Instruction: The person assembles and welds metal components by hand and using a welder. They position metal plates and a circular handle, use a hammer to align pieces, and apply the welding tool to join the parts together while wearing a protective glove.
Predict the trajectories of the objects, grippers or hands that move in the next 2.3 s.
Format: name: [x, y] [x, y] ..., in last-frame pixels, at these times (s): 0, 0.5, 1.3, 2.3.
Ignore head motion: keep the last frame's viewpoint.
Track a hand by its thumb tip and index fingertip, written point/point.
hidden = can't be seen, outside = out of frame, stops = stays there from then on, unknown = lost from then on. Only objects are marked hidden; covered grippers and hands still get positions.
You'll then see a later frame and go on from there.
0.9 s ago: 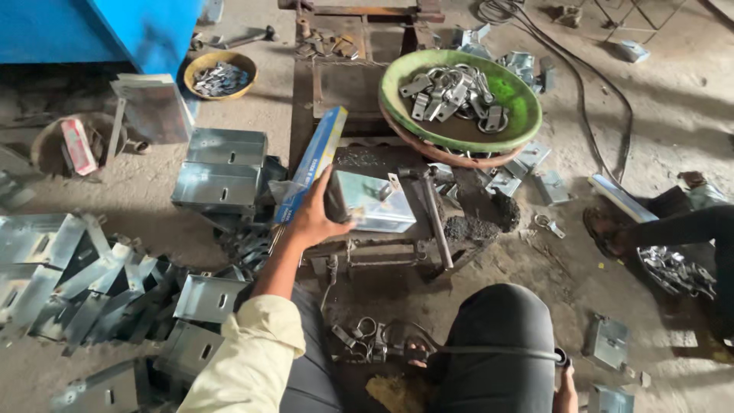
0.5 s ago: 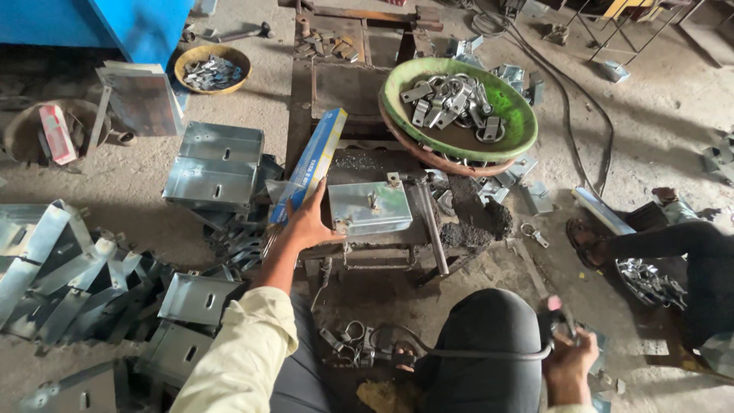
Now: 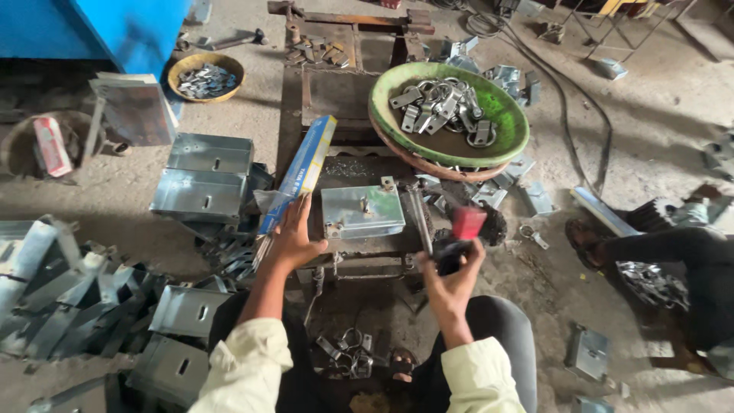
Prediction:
red and black welding electrode holder: [458, 241] [421, 235] [426, 256] [429, 253]
left hand: [325, 242]/[305, 192] [301, 240]/[290, 224] [304, 237]/[300, 222] [307, 235]/[307, 223]
right hand: [428, 257]/[469, 235] [399, 255]/[429, 228] [400, 273]/[429, 249] [410, 270]/[420, 256]

